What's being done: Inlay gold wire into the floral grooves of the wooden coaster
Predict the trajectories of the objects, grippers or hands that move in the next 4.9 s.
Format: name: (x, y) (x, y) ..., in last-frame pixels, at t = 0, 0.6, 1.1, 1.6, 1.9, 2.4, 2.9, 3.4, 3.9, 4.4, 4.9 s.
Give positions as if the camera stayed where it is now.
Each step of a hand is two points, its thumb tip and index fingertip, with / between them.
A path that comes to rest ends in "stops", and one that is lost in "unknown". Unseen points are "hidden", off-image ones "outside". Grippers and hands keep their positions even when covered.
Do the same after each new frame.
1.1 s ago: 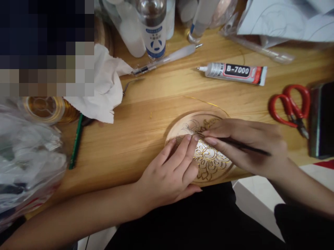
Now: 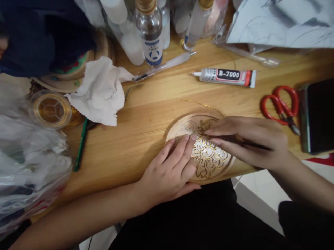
round wooden coaster with floral design: (201, 148) (201, 149) (205, 152) (207, 151) (206, 148) (205, 153) (203, 157) (198, 155) (198, 154) (198, 154) (197, 157)
black tweezers: (239, 141) (225, 160) (269, 143) (265, 137) (263, 134) (259, 135) (225, 170) (211, 167) (208, 169) (207, 168) (227, 157)
left hand: (205, 186)/(189, 162) (205, 187)/(188, 163) (206, 191)/(188, 165) (210, 192)/(190, 161) (213, 194)/(190, 156) (212, 193)/(192, 156) (190, 163)/(187, 156) (181, 165)/(180, 170) (185, 176)/(174, 176) (196, 185)/(179, 173) (191, 175)/(177, 172)
right hand: (213, 141)/(209, 136) (209, 164)/(195, 144) (252, 141)/(229, 122) (253, 131)/(237, 114) (253, 130)/(235, 113) (249, 130)/(230, 114) (207, 170)/(202, 150) (193, 174)/(189, 145) (190, 174)/(189, 148) (190, 174)/(189, 148) (208, 158)/(201, 139)

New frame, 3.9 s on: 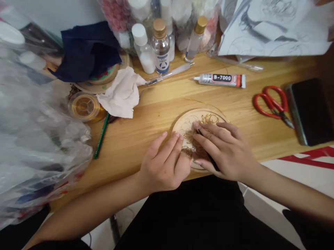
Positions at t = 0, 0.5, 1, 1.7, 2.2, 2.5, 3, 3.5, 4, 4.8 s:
round wooden coaster with floral design: (200, 141) (201, 142) (200, 143) (199, 139) (200, 136) (201, 137) (202, 138) (209, 143) (212, 145) (205, 145)
black tweezers: (210, 153) (209, 153) (224, 138) (215, 147) (229, 129) (224, 149) (227, 147) (261, 131) (262, 132) (251, 139)
left hand: (190, 159)/(181, 161) (201, 169)/(184, 160) (196, 161)/(183, 159) (196, 176)/(188, 182) (194, 170)/(186, 176) (201, 169)/(186, 162) (205, 172)/(187, 158) (199, 165)/(188, 155) (203, 164)/(195, 149) (179, 157)/(173, 155)
right hand: (195, 159)/(192, 137) (194, 159)/(193, 137) (209, 141)/(202, 125) (200, 150)/(197, 134) (214, 134)/(207, 119) (212, 153)/(205, 137) (215, 150)/(208, 134) (238, 128)/(242, 115) (253, 129)/(242, 118) (233, 131)/(232, 119)

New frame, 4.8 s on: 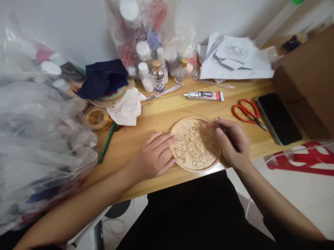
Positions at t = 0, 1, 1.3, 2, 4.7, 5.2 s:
round wooden coaster with floral design: (195, 144) (196, 144) (204, 142) (190, 145) (182, 147) (190, 142)
black tweezers: (229, 136) (224, 137) (226, 140) (230, 143) (251, 138) (221, 138)
left hand: (175, 157)/(169, 156) (180, 156)/(171, 157) (192, 173)/(182, 197) (175, 142)/(171, 141) (166, 132)/(160, 129) (172, 137)/(169, 139)
right hand: (216, 132)/(213, 122) (211, 133)/(214, 123) (214, 139)/(214, 128) (218, 141)/(217, 132) (226, 137)/(225, 128) (210, 140)/(208, 130)

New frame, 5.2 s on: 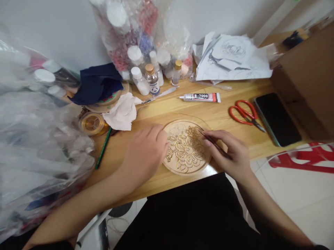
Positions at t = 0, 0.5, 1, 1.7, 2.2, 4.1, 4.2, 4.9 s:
round wooden coaster with floral design: (185, 147) (185, 146) (184, 147) (188, 153) (192, 156) (194, 160) (194, 160) (190, 152)
black tweezers: (215, 143) (208, 133) (208, 130) (218, 132) (229, 133) (243, 134) (244, 138) (217, 143)
left hand: (167, 142)/(164, 144) (177, 158)/(168, 160) (169, 168)/(160, 175) (163, 143)/(148, 152) (157, 145)/(140, 155) (127, 211)/(120, 227) (126, 220)/(116, 240) (192, 166)/(180, 155)
right hand: (205, 144)/(202, 135) (202, 136)/(194, 125) (202, 130)/(196, 122) (211, 130)/(208, 125) (216, 134)/(218, 128) (232, 141)/(232, 131) (237, 143)/(237, 138) (207, 139)/(203, 133)

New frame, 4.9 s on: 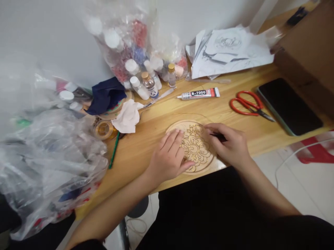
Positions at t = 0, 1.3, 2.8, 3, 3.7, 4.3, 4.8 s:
round wooden coaster with floral design: (191, 147) (191, 145) (188, 146) (189, 148) (185, 149) (183, 152) (183, 152)
black tweezers: (218, 136) (217, 133) (218, 133) (220, 133) (207, 113) (198, 104) (201, 106)
B-7000 glue tube: (199, 94) (199, 94) (199, 94) (199, 94) (199, 94) (183, 109) (146, 122)
left hand: (195, 161)/(183, 151) (194, 160)/(184, 152) (164, 141)/(159, 149) (163, 140)/(159, 148) (160, 135)/(157, 143) (162, 131)/(165, 130) (97, 95)/(135, 115)
right hand: (208, 134)/(203, 128) (207, 133)/(201, 127) (205, 132)/(204, 126) (205, 130)/(205, 125) (198, 104)/(192, 98) (175, 118)/(176, 110) (171, 181)/(160, 139)

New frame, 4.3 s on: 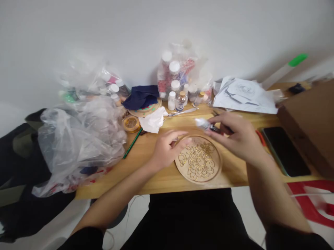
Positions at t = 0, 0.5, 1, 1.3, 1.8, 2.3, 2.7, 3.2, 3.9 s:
black tweezers: (225, 126) (229, 128) (233, 131) (253, 147) (222, 146) (215, 143) (214, 142) (214, 142) (211, 141)
B-7000 glue tube: (209, 126) (191, 126) (222, 137) (250, 157) (224, 158) (219, 155) (218, 154) stops
left hand: (190, 137)/(188, 138) (176, 101)/(180, 119) (207, 149)/(197, 154) (185, 140)/(187, 139) (182, 142)/(185, 137) stops
right hand: (204, 130)/(204, 125) (208, 170)/(192, 143) (255, 125)/(225, 134) (281, 139)/(250, 150) (226, 146)/(214, 152) (219, 143)/(209, 150) (217, 142)/(208, 149) (216, 143)/(208, 149) (215, 141)/(205, 149)

